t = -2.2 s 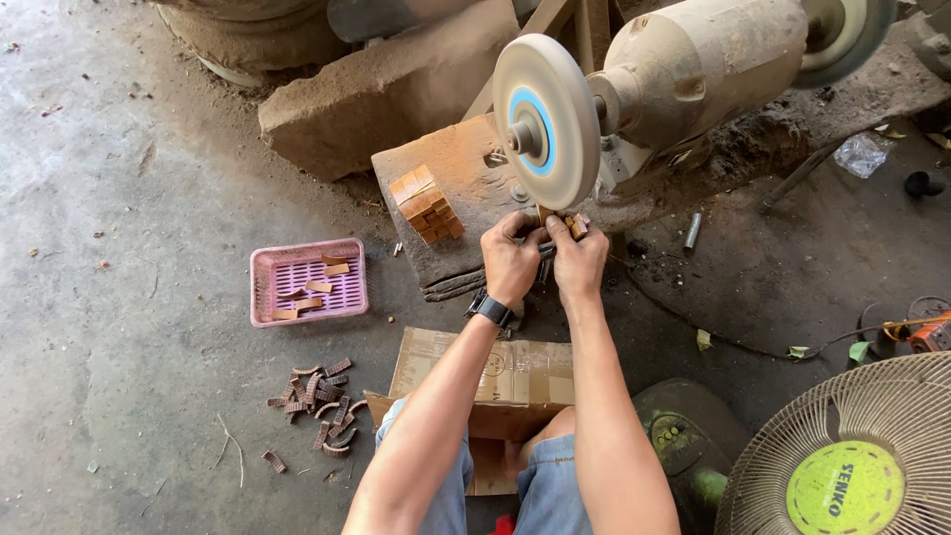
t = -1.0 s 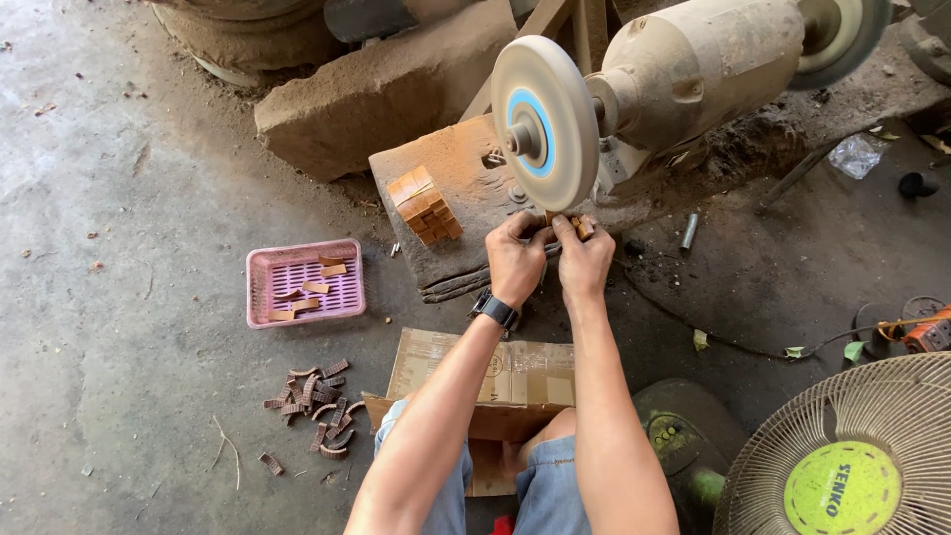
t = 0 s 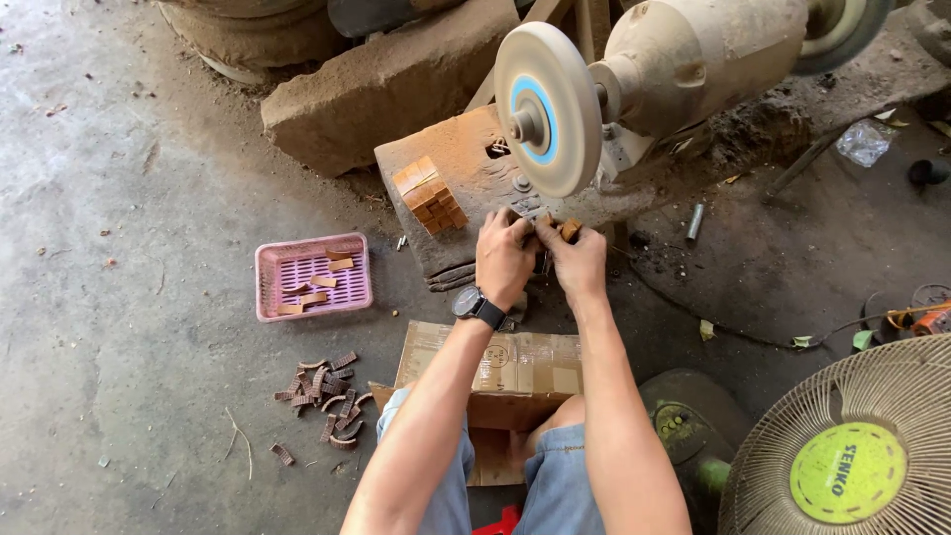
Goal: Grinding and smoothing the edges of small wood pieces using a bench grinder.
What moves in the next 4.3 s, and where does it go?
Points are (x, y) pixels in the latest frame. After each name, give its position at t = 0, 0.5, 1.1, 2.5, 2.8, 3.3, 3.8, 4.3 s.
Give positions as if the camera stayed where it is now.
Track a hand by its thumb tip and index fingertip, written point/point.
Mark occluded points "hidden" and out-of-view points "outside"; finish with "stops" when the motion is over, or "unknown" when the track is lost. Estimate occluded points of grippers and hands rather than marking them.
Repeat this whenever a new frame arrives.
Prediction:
handful of small curved wood pieces: (566, 229) (562, 212) (603, 219) (575, 214) (557, 210) (578, 210) (561, 226) (608, 220)
left hand: (535, 241)/(530, 231) (530, 215)/(523, 211) (556, 206)/(559, 206) (545, 211)/(538, 210) (531, 212)/(527, 212) (549, 205)/(540, 207) (535, 224)/(531, 211) (557, 205)/(558, 204)
right hand: (540, 223)/(544, 229) (551, 210)/(555, 204) (586, 199)/(586, 203) (559, 209)/(558, 202) (543, 212)/(544, 205) (565, 206)/(566, 203) (547, 231)/(546, 225) (589, 202)/(591, 198)

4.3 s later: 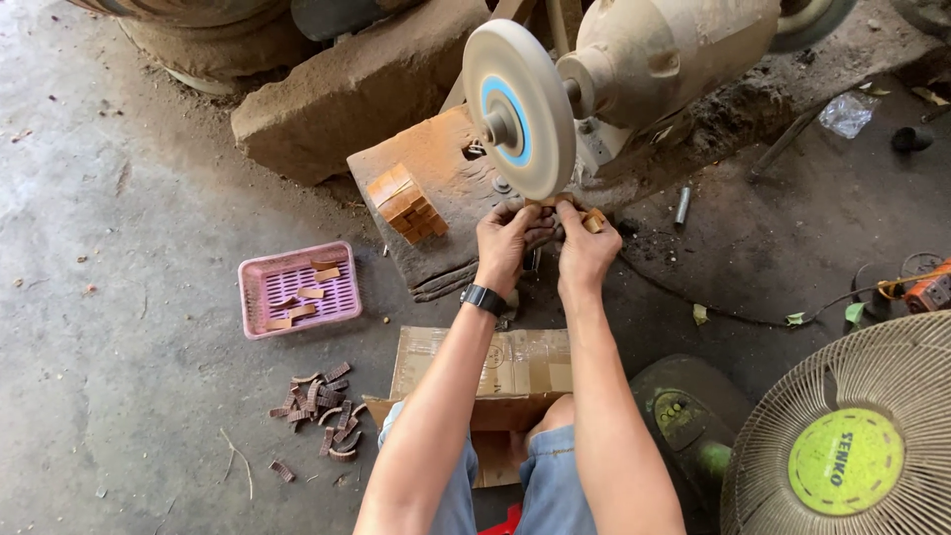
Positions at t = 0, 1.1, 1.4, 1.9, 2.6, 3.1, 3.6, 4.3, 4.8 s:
banded bundle of curved wood pieces: (406, 205) (406, 205) (406, 205) (406, 205) (406, 205) (406, 205) (406, 205) (411, 187) (424, 216)
handful of small curved wood pieces: (585, 217) (527, 209) (541, 208) (540, 212) (463, 268) (327, 315) (316, 285) stops
left hand: (533, 205)/(534, 203) (508, 214)/(501, 215) (521, 206)/(515, 206) (521, 210)/(513, 211) (433, 273)/(429, 263) (309, 284)/(342, 272) (307, 250)/(301, 265) (440, 186)/(380, 134) (421, 207)/(376, 178)
right hand: (563, 200)/(565, 196) (522, 211)/(519, 199) (534, 203)/(532, 198) (534, 207)/(533, 202) (468, 260)/(467, 256) (362, 284)/(371, 252) (423, 306)/(425, 293) (464, 284)/(468, 273) (467, 254)/(474, 237)

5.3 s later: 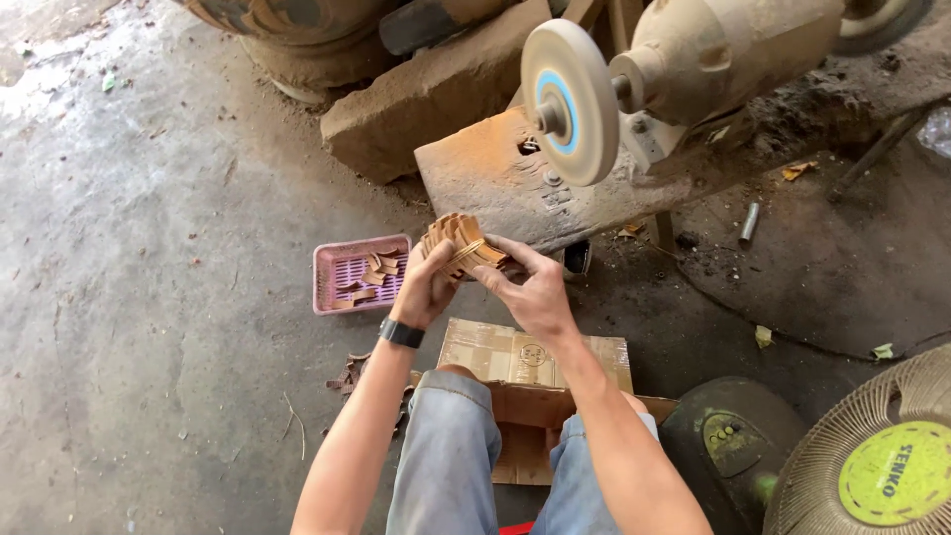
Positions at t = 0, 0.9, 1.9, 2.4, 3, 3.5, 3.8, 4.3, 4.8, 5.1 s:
banded bundle of curved wood pieces: (464, 245) (458, 259) (458, 250) (453, 167) (435, 194) stops
small curved wood piece: hidden hidden hidden hidden hidden (579, 225) (563, 215) (556, 211) stops
left hand: (446, 245)/(458, 222) (450, 237)/(475, 232) (445, 232)/(459, 222) (484, 171)/(425, 140) (524, 226)/(537, 237) (549, 224)/(546, 235) (564, 235)/(556, 222) (552, 229)/(546, 219) stops
right hand: (476, 275)/(486, 237) (476, 267)/(489, 245) (567, 234)/(542, 231) (533, 239)/(529, 246) (538, 252)/(549, 235) (591, 217)/(587, 214) (570, 218)/(571, 211) (561, 215)/(561, 211) stops

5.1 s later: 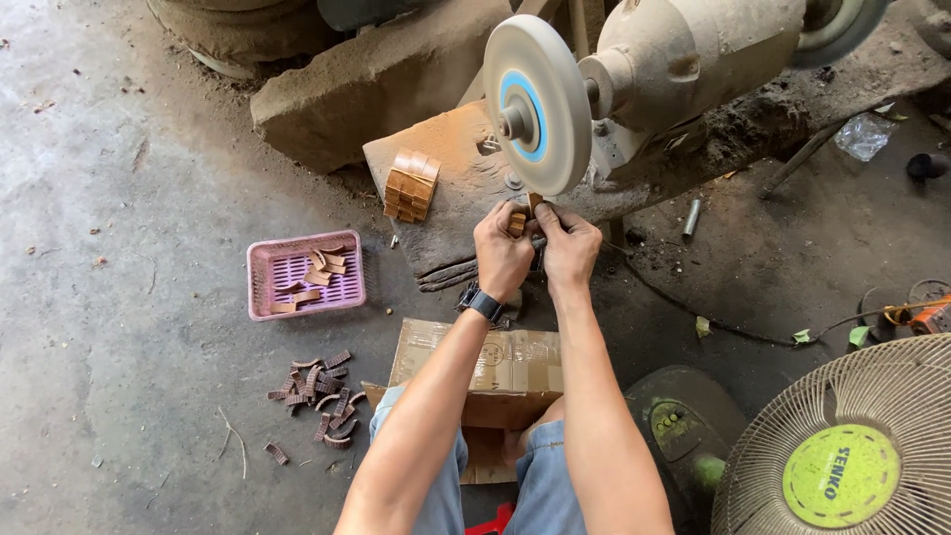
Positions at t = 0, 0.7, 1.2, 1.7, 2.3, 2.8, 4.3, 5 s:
small curved wood piece: (535, 204) (538, 204) (542, 208) (548, 210) (526, 223) (547, 212) (546, 208) (554, 207)
left hand: (529, 223)/(527, 215) (535, 224)/(532, 214) (539, 225)/(535, 218) (543, 228)/(540, 219) (523, 234)/(514, 229) (534, 228)/(525, 230) (543, 210)/(533, 215) (548, 207)/(541, 210)
right hand: (539, 206)/(539, 206) (545, 206)/(544, 203) (550, 209)/(550, 204) (554, 210)/(553, 205) (528, 227)/(530, 216) (556, 215)/(555, 211) (559, 210)/(555, 197) (561, 210)/(558, 193)

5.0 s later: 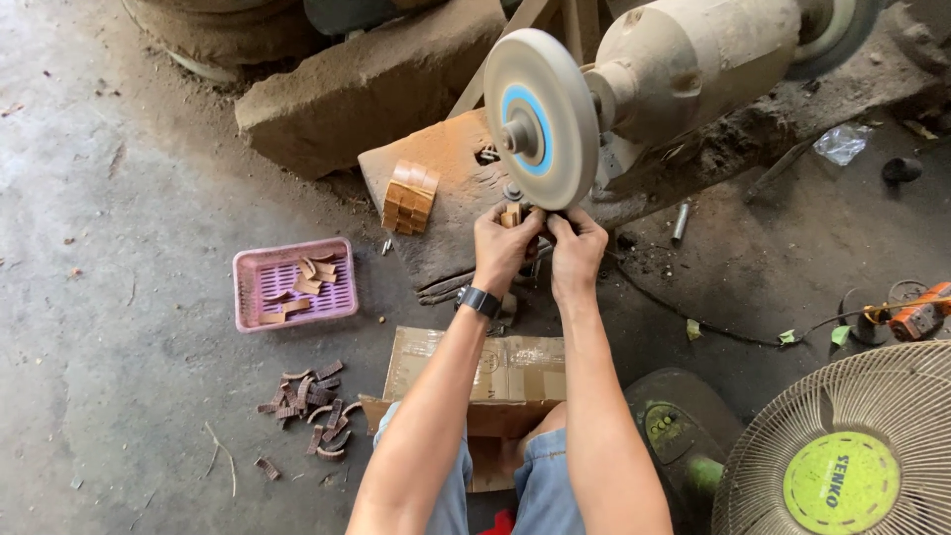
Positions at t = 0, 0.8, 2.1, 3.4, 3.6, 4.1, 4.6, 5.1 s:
small stack of curved wood pieces: (511, 215) (495, 228) (498, 229) (502, 221) (492, 229) (495, 229) (498, 234) (527, 261)
small curved wood piece: (545, 213) (528, 213) (542, 223) (535, 211) (525, 214) (531, 212) (536, 217) hidden
left hand: (540, 212)/(532, 215) (526, 225)/(510, 230) (527, 228)/(520, 231) (533, 216)/(527, 218) (523, 223)/(515, 220) (526, 224)/(516, 224) (534, 231)/(524, 232) (548, 274)/(523, 222)
right hand: (552, 215)/(549, 198) (536, 229)/(533, 209) (542, 228)/(542, 227) (549, 218)/(547, 205) (539, 224)/(540, 206) (544, 226)/(544, 207) (549, 228)/(546, 213) (538, 254)/(535, 263)

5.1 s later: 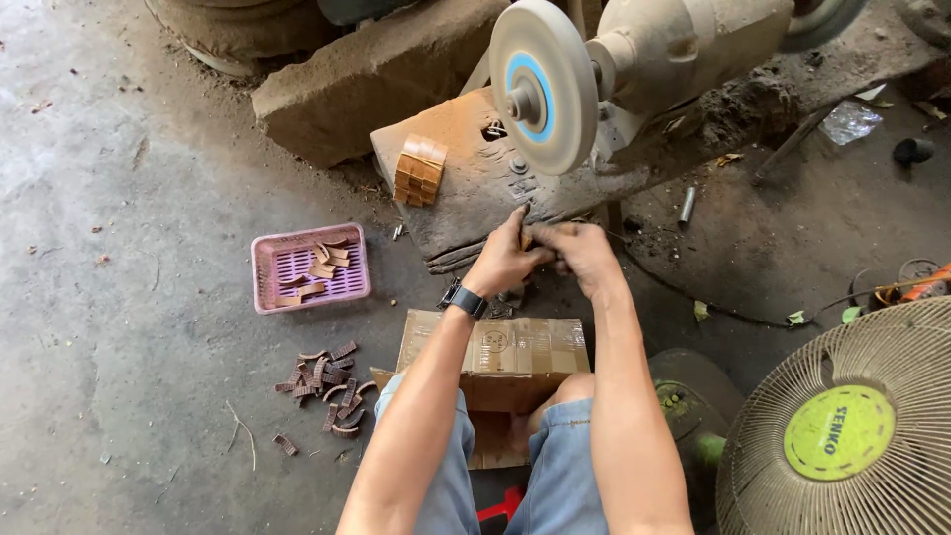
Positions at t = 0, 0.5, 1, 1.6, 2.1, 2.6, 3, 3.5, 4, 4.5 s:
small stack of curved wood pieces: (528, 236) (598, 213) (576, 205) (565, 201) (566, 202) (568, 202) (568, 202) (570, 204) stops
small curved wood piece: hidden (563, 213) (548, 193) (536, 189) (537, 189) (538, 189) (538, 190) (540, 192) stops
left hand: (548, 249)/(523, 200) (545, 221)/(539, 205) (549, 212)/(538, 205) (533, 208)/(525, 205) (535, 206)/(526, 203) (535, 207)/(529, 202) stops
right hand: (537, 229)/(535, 239) (576, 202)/(572, 205) (553, 197)/(549, 202) (540, 192)/(539, 189) (541, 191)/(540, 185) (542, 190)/(542, 185) (543, 192)/(542, 189) (546, 193)/(545, 188) stops

